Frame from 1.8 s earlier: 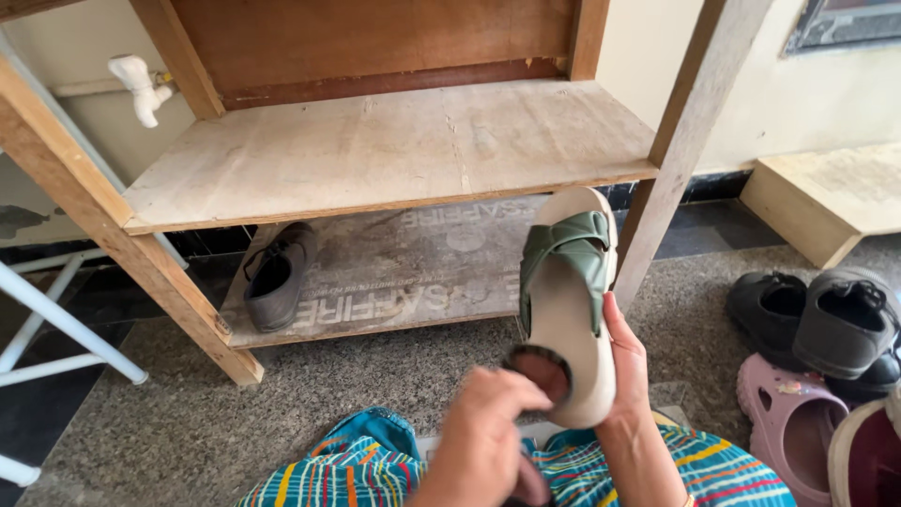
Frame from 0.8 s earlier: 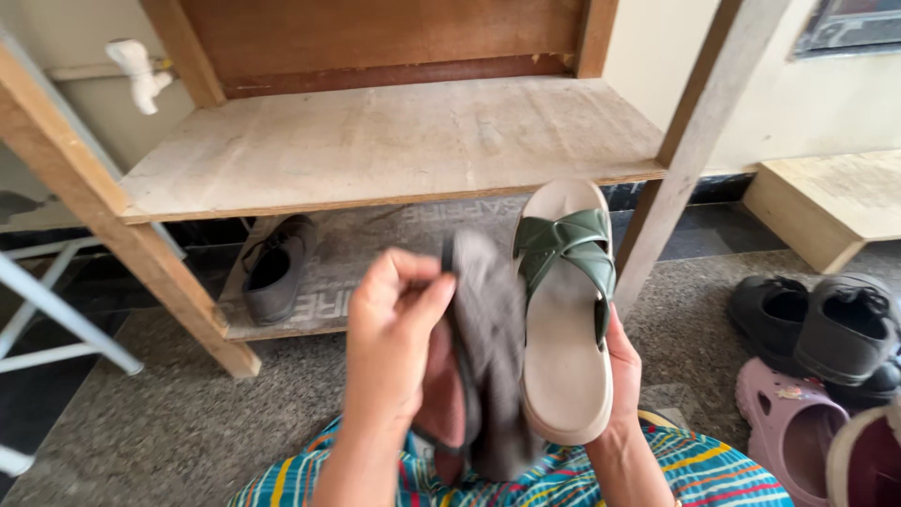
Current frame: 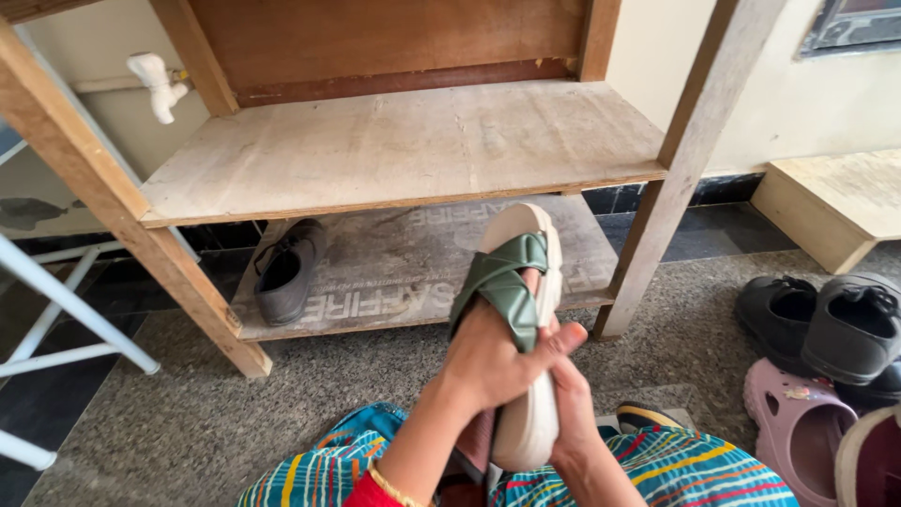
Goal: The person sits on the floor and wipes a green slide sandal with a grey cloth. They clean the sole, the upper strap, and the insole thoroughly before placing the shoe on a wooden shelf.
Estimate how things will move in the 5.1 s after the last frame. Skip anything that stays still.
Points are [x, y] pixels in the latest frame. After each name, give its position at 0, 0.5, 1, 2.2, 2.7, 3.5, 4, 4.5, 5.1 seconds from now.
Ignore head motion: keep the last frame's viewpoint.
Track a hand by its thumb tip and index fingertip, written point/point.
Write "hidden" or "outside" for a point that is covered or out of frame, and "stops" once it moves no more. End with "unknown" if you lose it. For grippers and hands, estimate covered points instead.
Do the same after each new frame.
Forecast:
green slide sandal with beige sole: [521, 321] [572, 302] [522, 324] [497, 328] [526, 177] outside outside outside hidden
grey and pink cloth: [476, 439] [553, 382] [485, 446] [429, 394] [417, 397] [412, 180] [412, 218] [429, 257] [523, 367]
left hand: [580, 335]/[547, 293] [547, 437]/[554, 448] [463, 333]/[467, 325] [400, 298]/[408, 285] [567, 310]/[464, 228] outside [387, 44]/[353, 2] [374, 154]/[374, 137] [510, 328]/[512, 333]
right hand: [547, 336]/[515, 326] [613, 307]/[555, 296] [587, 318]/[507, 332] [559, 346]/[522, 331] [609, 160]/[518, 159] outside outside [442, 62]/[452, 6] [640, 283]/[664, 253]

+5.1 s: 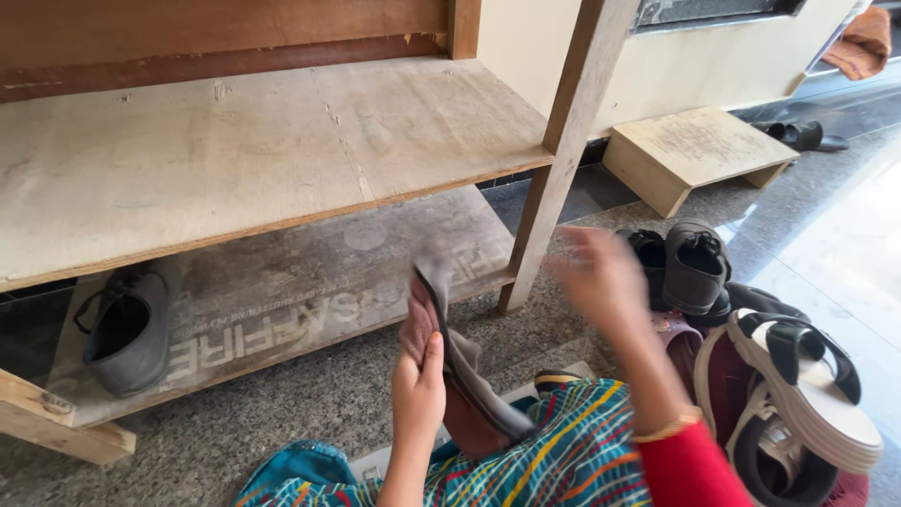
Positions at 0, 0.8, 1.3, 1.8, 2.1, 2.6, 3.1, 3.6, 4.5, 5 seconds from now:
green slide sandal with beige sole: hidden [479, 301] [444, 350] [400, 400] [419, 380] [452, 348] [452, 343] [503, 326] [513, 311] [515, 297]
grey and pink cloth: [458, 369] [450, 367] [395, 395] [313, 387] [330, 354] [384, 387] [399, 418] [458, 394] [463, 405] [490, 442]
left hand: [438, 334]/[439, 335] [447, 392]/[447, 331] [357, 327]/[322, 295] [287, 366]/[291, 330] [290, 327]/[291, 315] [447, 334]/[428, 313] [400, 302]/[407, 308] [474, 407]/[479, 373] [426, 400]/[449, 398] [481, 329]/[460, 338]
right hand: [551, 266]/[568, 234] [498, 310]/[519, 287] [439, 389]/[444, 379] [470, 328]/[474, 308] [470, 339]/[408, 364] [459, 351]/[455, 301] [488, 344]/[481, 295] [553, 281]/[495, 275] [554, 284]/[506, 272] [523, 321]/[492, 296]

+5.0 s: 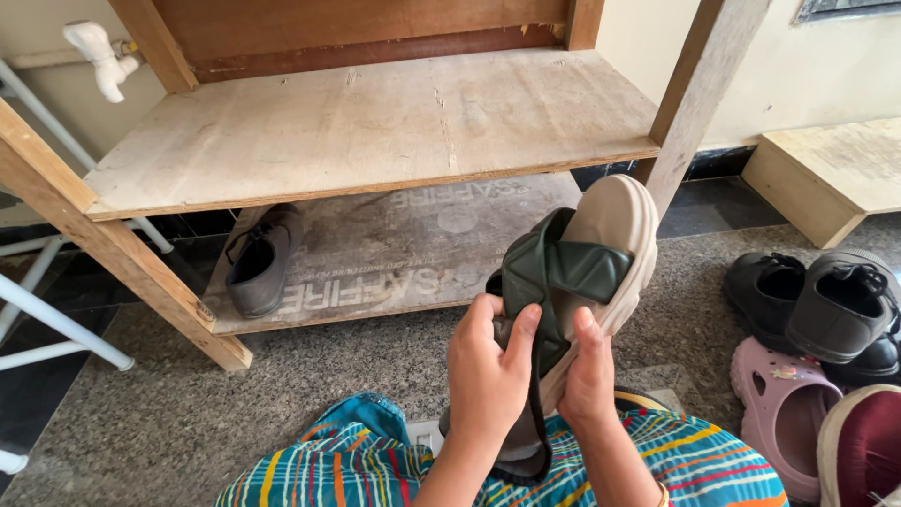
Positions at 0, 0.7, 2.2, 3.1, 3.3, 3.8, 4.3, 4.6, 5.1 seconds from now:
green slide sandal with beige sole: [580, 289] [590, 240] [611, 312] [548, 345] [567, 316] [593, 299] [584, 296] [603, 283] [622, 281]
grey and pink cloth: [524, 422] [586, 319] [493, 389] [486, 254] [468, 298] [506, 334] [507, 351] [534, 424] [565, 263]
left hand: [533, 309]/[512, 316] [574, 340]/[559, 275] [457, 301]/[473, 289] [505, 299]/[513, 283] [502, 366]/[509, 339] [547, 383]/[564, 363] [539, 319]/[543, 309] [532, 352]/[529, 354] [551, 380]/[570, 323]
right hand: [583, 313]/[557, 285] [599, 310]/[567, 279] [681, 288]/[590, 256] [594, 305]/[539, 300] [627, 299]/[571, 278] [640, 322]/[585, 283] [586, 352]/[554, 309] [622, 316]/[588, 281] [588, 333]/[575, 292]

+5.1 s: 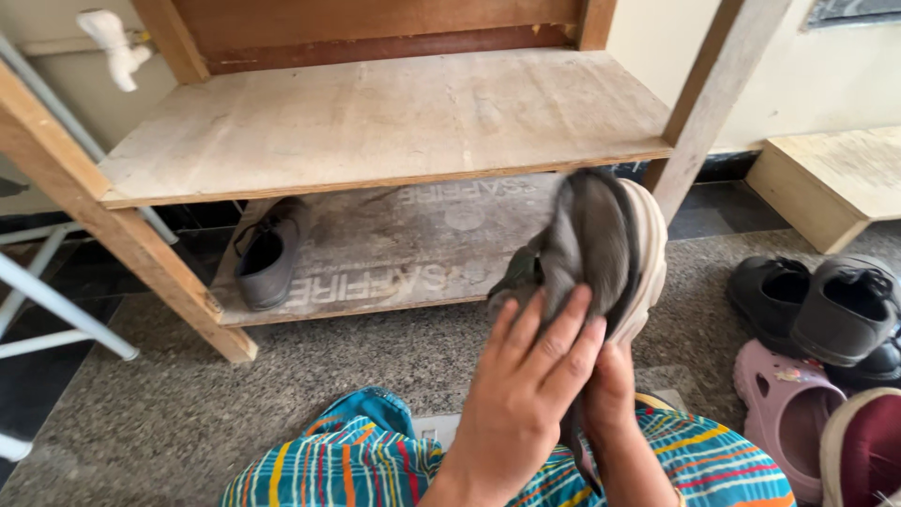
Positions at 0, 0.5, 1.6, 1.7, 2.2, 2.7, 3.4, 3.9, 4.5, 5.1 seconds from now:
green slide sandal with beige sole: [633, 282] [591, 283] [581, 323] [585, 329] [565, 322] [550, 330] [597, 294] [568, 322] [554, 317] [548, 335]
grey and pink cloth: [584, 261] [496, 275] [554, 334] [542, 322] [493, 463] [455, 380] [462, 391] [424, 361] [487, 440] [507, 310]
left hand: [568, 375]/[589, 320] [536, 365]/[520, 306] [510, 309]/[514, 300] [548, 321]/[536, 310] [521, 323]/[497, 313] [412, 309]/[408, 302] [584, 394]/[592, 364] [520, 285]/[529, 274] [503, 288]/[513, 276] [525, 332]/[521, 307]
right hand: [599, 332]/[585, 292] [590, 333]/[567, 309] [625, 306]/[580, 296] [633, 323]/[577, 302] [602, 341]/[558, 313] [596, 338]/[553, 299] [593, 340]/[578, 313] [565, 375]/[546, 329] [544, 363]/[536, 312] [582, 297]/[513, 289]

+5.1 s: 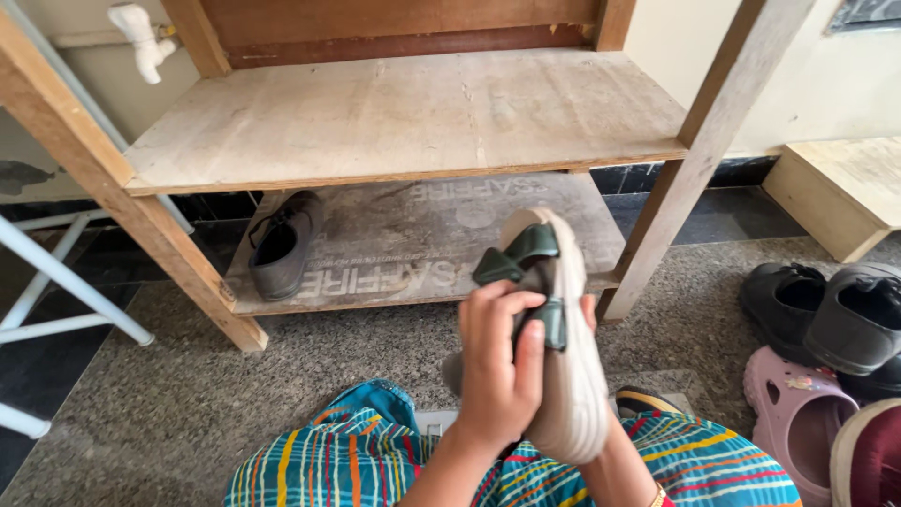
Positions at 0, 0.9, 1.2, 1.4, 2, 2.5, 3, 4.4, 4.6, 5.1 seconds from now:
green slide sandal with beige sole: [558, 331] [545, 330] [607, 323] [590, 321] [579, 284] [583, 264] [536, 343] [568, 296] [564, 282] [546, 290]
grey and pink cloth: [518, 303] [464, 378] [518, 353] [520, 390] [586, 346] [598, 362] [567, 268] [518, 356] [512, 310] [491, 356]
left hand: [536, 326]/[533, 300] [617, 300]/[585, 227] [549, 368]/[539, 328] [507, 337]/[514, 338] [560, 379]/[574, 330] [574, 351]/[570, 284] [545, 270]/[553, 251] [500, 332]/[499, 305] [564, 388]/[548, 329] [588, 394]/[562, 311]
right hand: [592, 294]/[523, 285] [561, 321]/[570, 276] [659, 299]/[592, 269] [637, 290]/[564, 271] [598, 308]/[592, 278] [572, 299]/[609, 270] [546, 327]/[578, 277] [611, 275]/[556, 266] [605, 283]/[543, 281] [580, 300]/[533, 297]

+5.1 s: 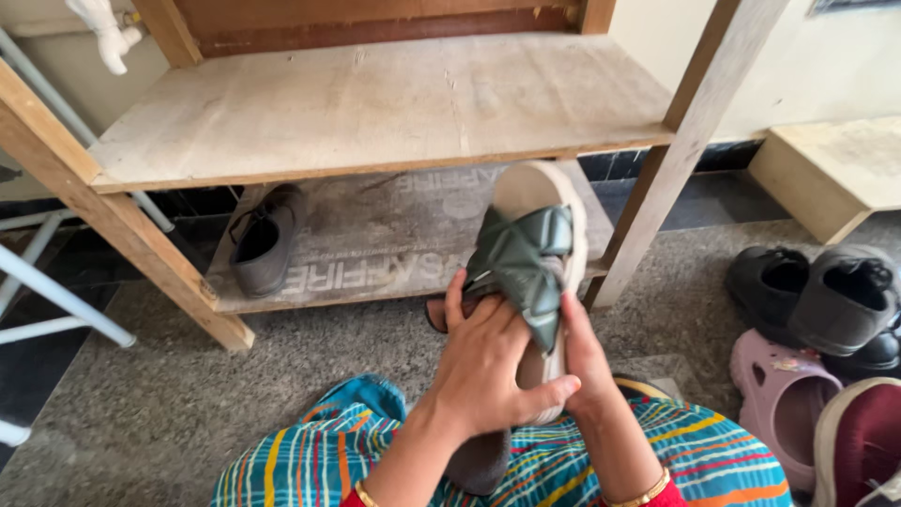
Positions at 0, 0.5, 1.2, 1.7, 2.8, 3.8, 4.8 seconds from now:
green slide sandal with beige sole: [535, 282] [602, 279] [581, 277] [575, 243] [536, 261] [580, 271] [492, 329]
grey and pink cloth: [479, 352] [493, 368] [508, 349] [515, 263] [505, 315] [520, 349] [418, 199]
left hand: [578, 388]/[551, 303] [481, 342]/[487, 308] [515, 394]/[537, 361] [582, 339]/[561, 264] [531, 379]/[538, 325] [536, 409]/[548, 367] [446, 245]/[448, 214]
right hand: [569, 291]/[522, 289] [646, 267]/[565, 253] [625, 285]/[577, 268] [569, 316]/[546, 284] [558, 325]/[556, 277] [573, 290]/[547, 281] [518, 332]/[505, 318]

